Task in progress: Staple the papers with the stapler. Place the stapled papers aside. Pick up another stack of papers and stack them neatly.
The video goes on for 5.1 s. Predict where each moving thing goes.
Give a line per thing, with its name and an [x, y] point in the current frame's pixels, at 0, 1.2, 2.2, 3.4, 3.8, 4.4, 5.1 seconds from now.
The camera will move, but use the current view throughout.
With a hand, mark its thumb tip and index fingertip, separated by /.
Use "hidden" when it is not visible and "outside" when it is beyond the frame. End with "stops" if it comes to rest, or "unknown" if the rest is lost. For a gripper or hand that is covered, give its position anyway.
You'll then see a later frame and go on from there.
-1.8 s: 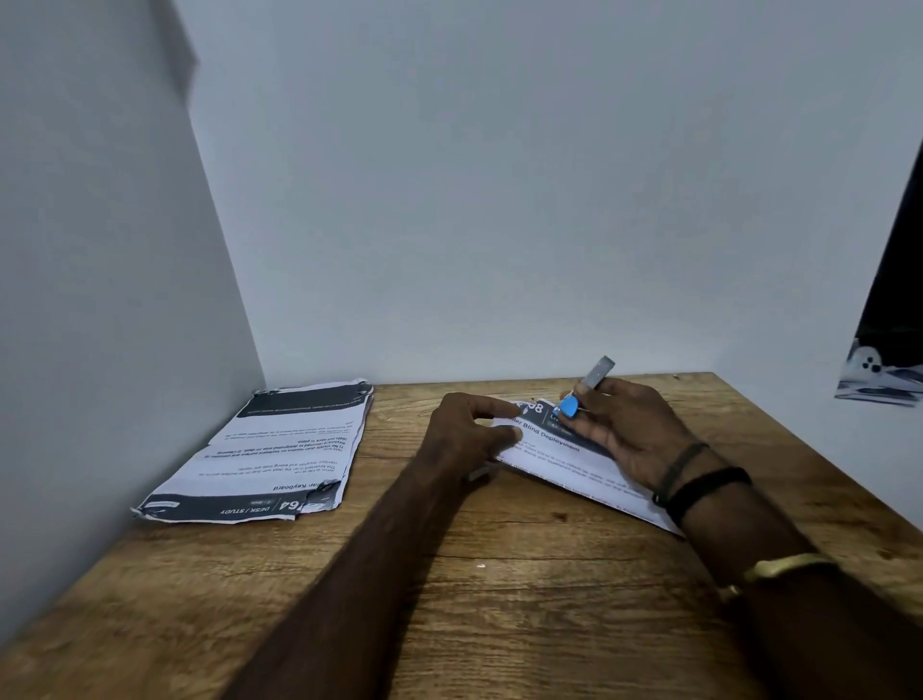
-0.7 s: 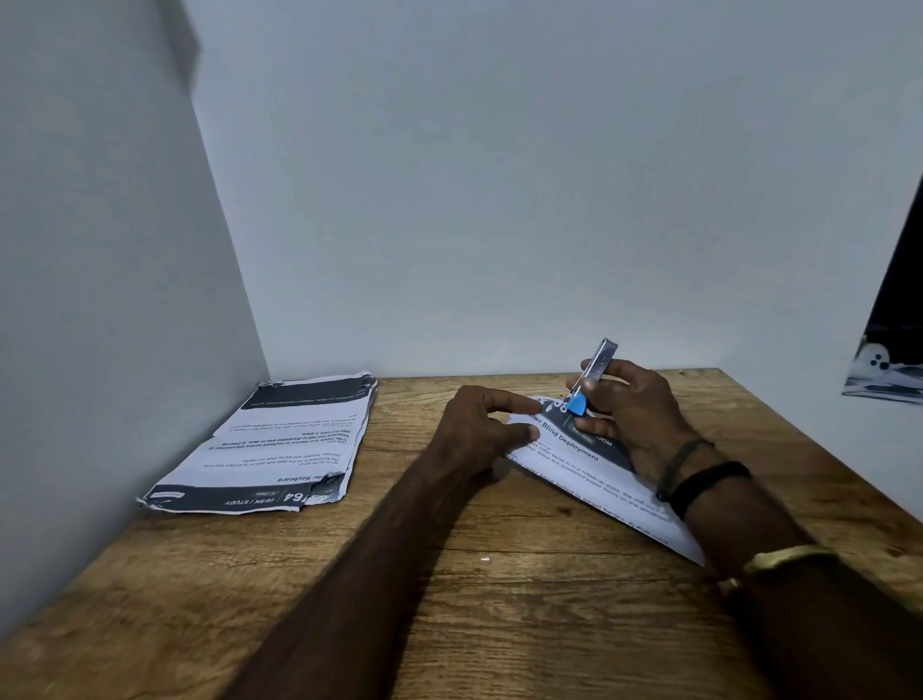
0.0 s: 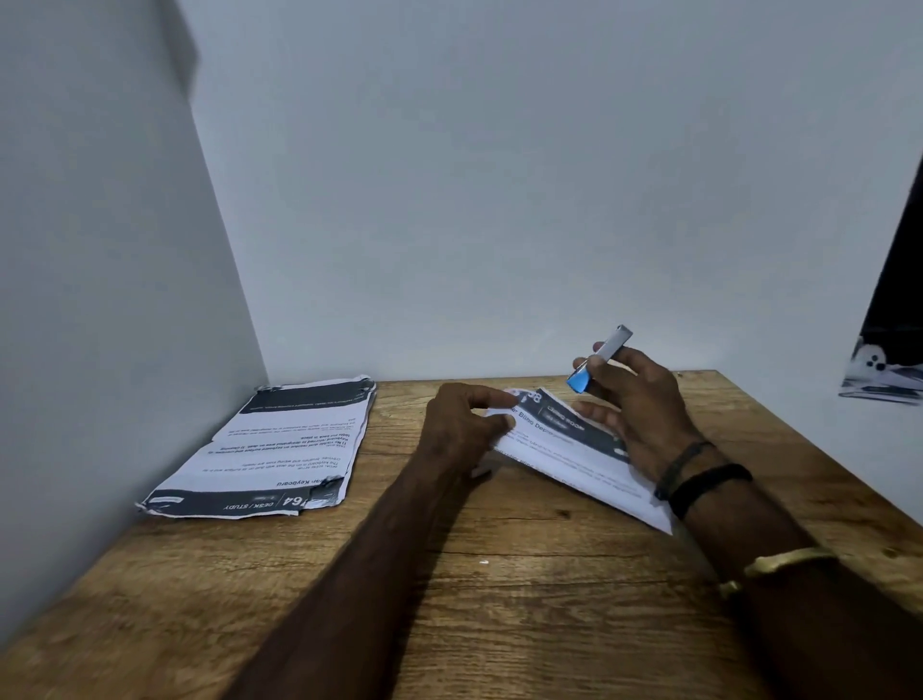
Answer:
silver stapler with blue tips: [598, 359] [528, 472] stops
printed paper set with dark header: [577, 453] [552, 376] [650, 387] [660, 388] stops
left hand: [508, 421]/[512, 406] [515, 412]/[496, 382] [632, 406]/[619, 400] [513, 362]/[526, 370] [380, 406]/[393, 410] [350, 439]/[340, 436] [347, 432]/[332, 430]
right hand: [590, 360]/[589, 351] [579, 393]/[572, 391] [661, 403]/[668, 403] [531, 368]/[521, 355] [390, 409]/[385, 405] [371, 421]/[373, 416] [364, 418]/[375, 413]

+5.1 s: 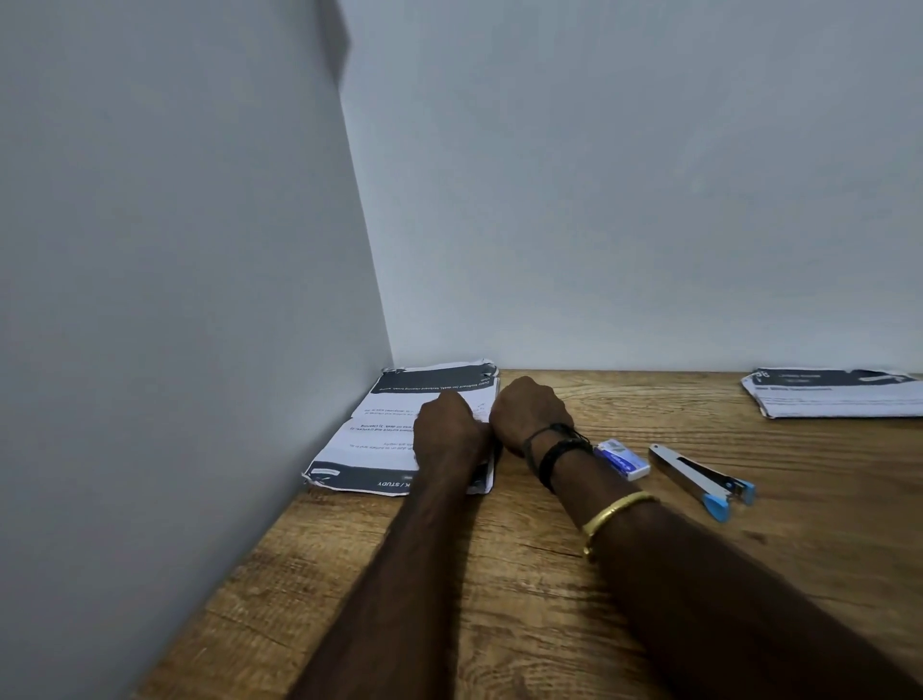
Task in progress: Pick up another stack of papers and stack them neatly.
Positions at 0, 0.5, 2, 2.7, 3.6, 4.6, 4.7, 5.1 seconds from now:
printed paper set numbered 64: [408, 429] [400, 430] [588, 366] [643, 435] [658, 458] [641, 374] [634, 389] [615, 408]
left hand: [483, 420]/[466, 415] [468, 411]/[467, 400] [657, 364]/[625, 331] [569, 408]/[579, 392] [669, 395]/[673, 386] [578, 373]/[578, 376] [582, 403]/[584, 379] [572, 421]/[573, 388]
right hand: [500, 406]/[507, 402] [465, 397]/[477, 386] [693, 380]/[690, 345] [727, 421]/[735, 406] [735, 387]/[734, 392] [770, 365]/[761, 376] [752, 384]/[747, 397] [672, 484]/[707, 473]

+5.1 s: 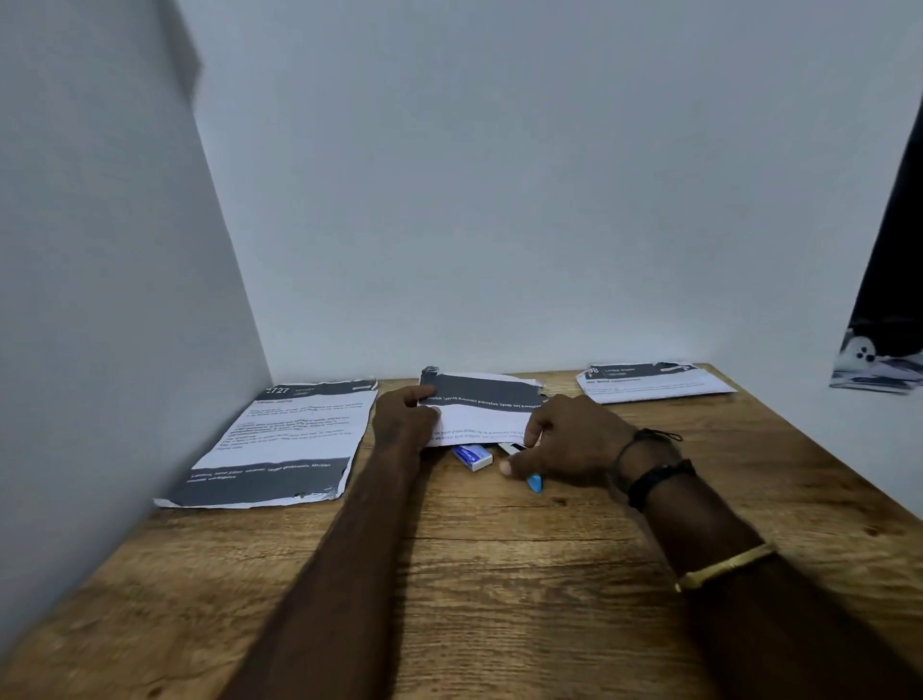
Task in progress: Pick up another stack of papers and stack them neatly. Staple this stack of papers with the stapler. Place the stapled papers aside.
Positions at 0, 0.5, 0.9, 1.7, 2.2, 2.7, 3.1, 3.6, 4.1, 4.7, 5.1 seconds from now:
silver stapler with blue tips: [525, 468] [526, 448] [531, 377] [528, 374] [544, 367] [541, 361] [513, 406] [524, 456] [529, 447] stops
printed paper set numbered 64: [480, 408] [481, 412] [527, 442] [557, 463] [559, 473] [549, 470] [465, 388] [463, 382] [514, 362] [613, 355] [628, 375]
left hand: [430, 421]/[433, 392] [433, 419]/[432, 391] [469, 420]/[471, 401] [505, 417]/[505, 394] [514, 419]/[505, 392] [483, 419]/[494, 410] [443, 389]/[419, 367] [448, 392]/[430, 378] [476, 398]/[459, 349] [597, 396]/[575, 368] [613, 400]/[603, 396]
right hand: [499, 466]/[532, 455] [534, 432]/[550, 444] [533, 377]/[526, 378] [526, 385]/[529, 369] [541, 377]/[540, 370] [535, 368]/[539, 359] [515, 412]/[513, 406] [514, 441]/[521, 430] [554, 371]/[556, 370] [661, 374]/[655, 361] [679, 383]/[674, 377]

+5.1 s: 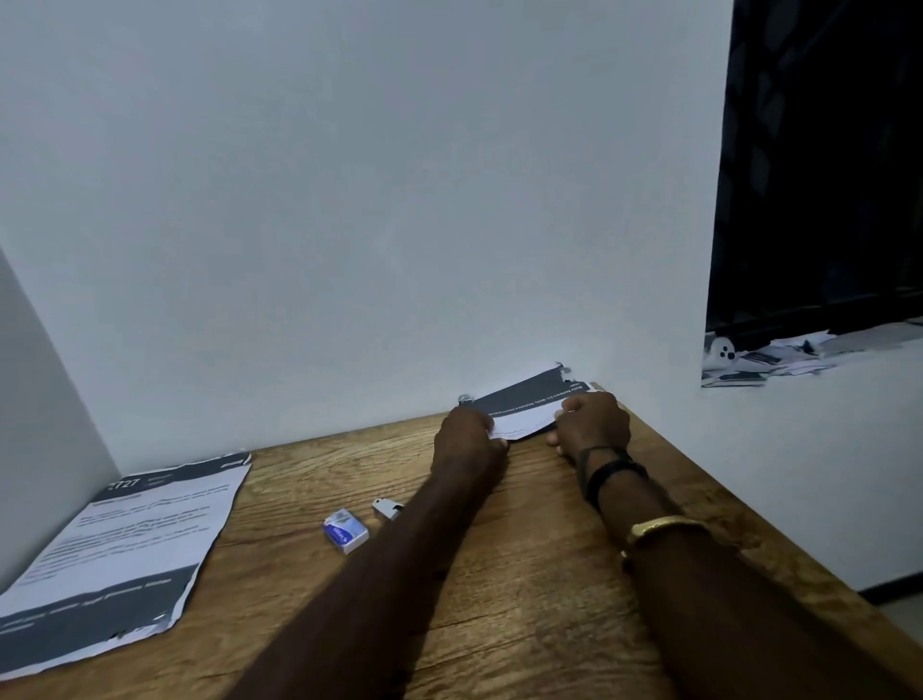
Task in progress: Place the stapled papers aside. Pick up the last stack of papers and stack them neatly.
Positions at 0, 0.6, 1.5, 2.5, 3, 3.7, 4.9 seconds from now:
printed paper set numbered 64: [525, 404] [521, 408] [546, 408] stops
printed paper set numbered 727: [123, 559] [123, 559] [123, 559] [119, 557] [230, 523] [355, 502] [386, 514]
left hand: [499, 442]/[490, 437] [493, 408]/[494, 403] [207, 491]/[215, 480] [158, 527]/[155, 489] [215, 507]/[224, 470] [370, 477]/[378, 455] [267, 483]/[288, 463]
right hand: [561, 413]/[557, 407] [535, 410]/[530, 409] [224, 494]/[221, 507] [217, 489]/[230, 483] [317, 468]/[284, 459] [423, 462]/[404, 455] [420, 455]/[422, 439]

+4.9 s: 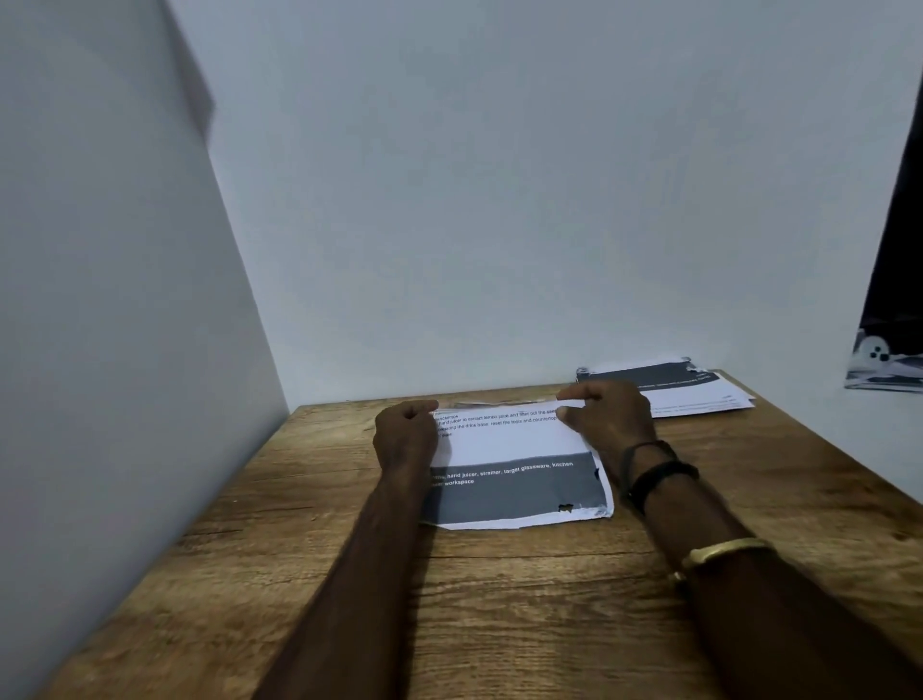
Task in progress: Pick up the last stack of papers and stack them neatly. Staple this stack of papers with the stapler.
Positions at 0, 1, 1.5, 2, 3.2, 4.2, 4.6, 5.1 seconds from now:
silver stapler with blue tips: [561, 472] [561, 472] [560, 474] [523, 412] [529, 374] [540, 429] [552, 490] [564, 493]
printed paper set numbered 727: [515, 463] [481, 435] [483, 430] [514, 462] [543, 484] [492, 421] [483, 418] [498, 389]
left hand: [424, 419]/[441, 405] [438, 441]/[432, 401] [442, 434]/[421, 407] [464, 432]/[460, 415] [488, 424]/[507, 421] [457, 422]/[437, 389] [449, 418]/[417, 392] [451, 405]/[418, 385]
right hand: [558, 411]/[559, 398] [527, 440]/[563, 459] [548, 477]/[558, 472] [525, 405]/[524, 416] [525, 387]/[525, 377] [534, 442]/[552, 441] [540, 512]/[564, 477] [569, 388]/[582, 370]

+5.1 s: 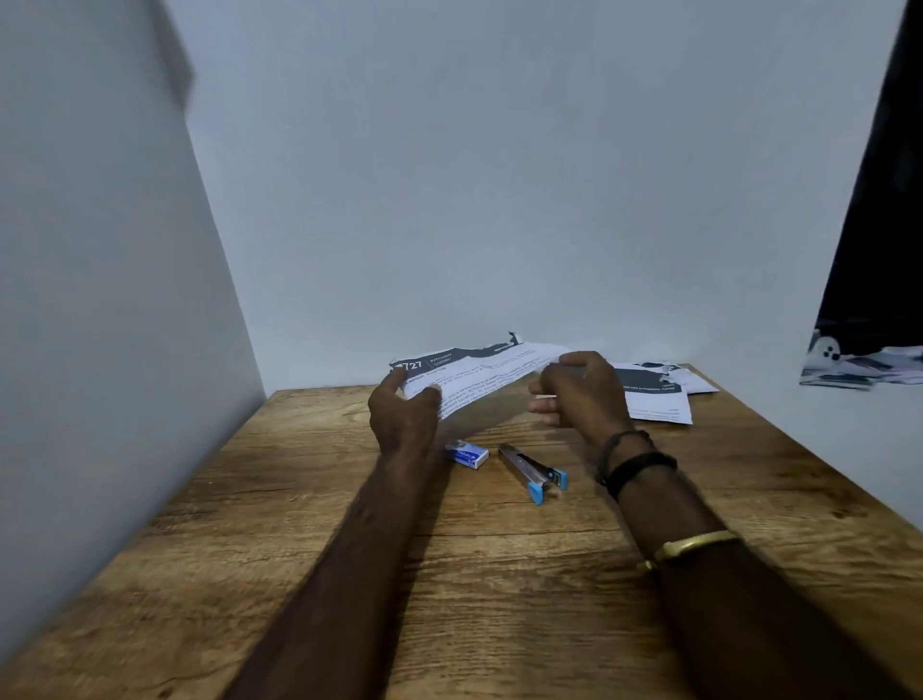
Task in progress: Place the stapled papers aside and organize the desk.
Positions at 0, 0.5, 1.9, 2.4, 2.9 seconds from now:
printed paper set numbered 727: [479, 374] [599, 354] [633, 373] [638, 382] [638, 382]
left hand: [433, 390]/[400, 370] [563, 376]/[533, 356] [595, 404]/[605, 395] [496, 410]/[483, 416] [479, 459]/[466, 432]
right hand: [547, 375]/[559, 359] [630, 367]/[639, 359] [680, 397]/[675, 393] [538, 425]/[543, 428] [511, 454]/[514, 439]

